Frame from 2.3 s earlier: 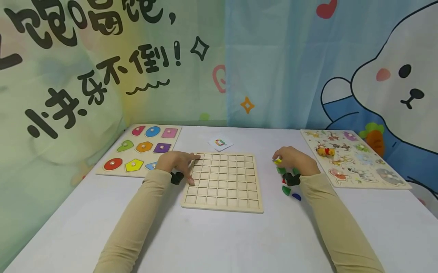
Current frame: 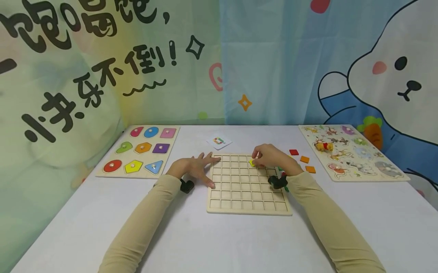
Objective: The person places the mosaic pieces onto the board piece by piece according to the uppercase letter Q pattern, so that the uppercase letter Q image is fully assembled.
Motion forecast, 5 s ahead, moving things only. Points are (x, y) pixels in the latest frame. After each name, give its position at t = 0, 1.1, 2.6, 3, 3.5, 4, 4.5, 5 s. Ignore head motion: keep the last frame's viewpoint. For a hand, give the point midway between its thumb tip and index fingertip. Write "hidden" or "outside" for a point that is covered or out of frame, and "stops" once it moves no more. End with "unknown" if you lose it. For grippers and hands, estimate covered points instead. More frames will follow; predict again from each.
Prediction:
right hand: (257, 161) (256, 165) (258, 165) (257, 164) (259, 160) (275, 150) (293, 148) (303, 151)

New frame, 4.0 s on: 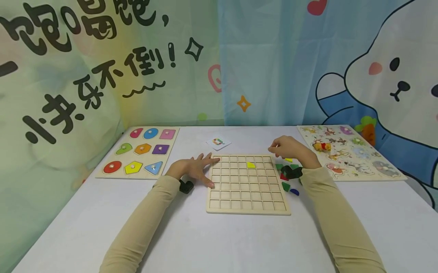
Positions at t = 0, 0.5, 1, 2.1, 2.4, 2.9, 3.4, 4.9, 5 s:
orange square mosaic piece: (303, 159) (303, 159) (303, 159) (302, 160) (303, 160) hidden hidden (254, 166) (253, 167)
right hand: (273, 150) (292, 148) (301, 151) (303, 157) (303, 159) (304, 160) (302, 157) (258, 165) (257, 166)

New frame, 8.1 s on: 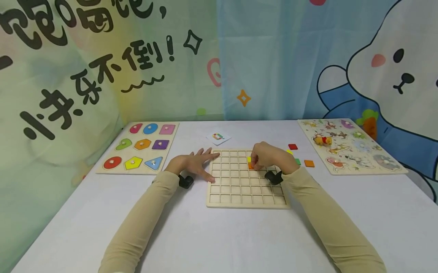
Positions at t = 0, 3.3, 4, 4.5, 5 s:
orange square mosaic piece: (309, 163) hidden hidden (297, 157) (281, 162)

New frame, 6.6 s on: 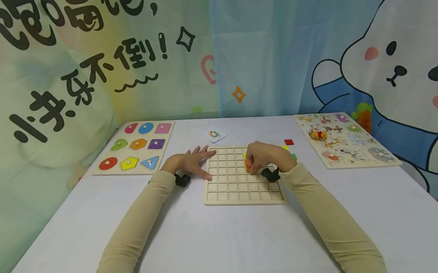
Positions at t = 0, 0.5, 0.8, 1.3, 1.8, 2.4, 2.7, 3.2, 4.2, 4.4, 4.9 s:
green quarter-circle mosaic piece: (300, 170) (300, 170) (300, 170) (300, 170) (300, 170) (300, 170) (301, 172) (291, 168) (271, 160) (265, 162) (255, 176)
right hand: (256, 171) (255, 172) (255, 172) (255, 172) (270, 162) (299, 163) (300, 167) (301, 166) (276, 161) (272, 163) (262, 176)

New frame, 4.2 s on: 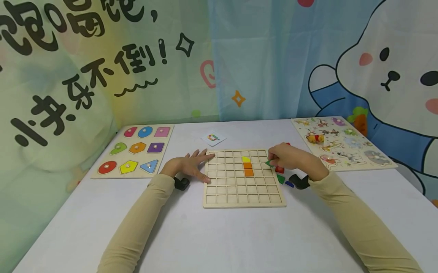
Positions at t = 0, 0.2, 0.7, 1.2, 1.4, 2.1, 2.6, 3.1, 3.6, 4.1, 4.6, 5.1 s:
green quarter-circle mosaic piece: (269, 163) (264, 164) (253, 179) (249, 181) stops
right hand: (274, 164) (270, 166) (261, 178) (256, 181) (255, 180) (257, 181) (259, 181) (256, 182) (255, 181) (262, 165) (277, 155) (281, 167)

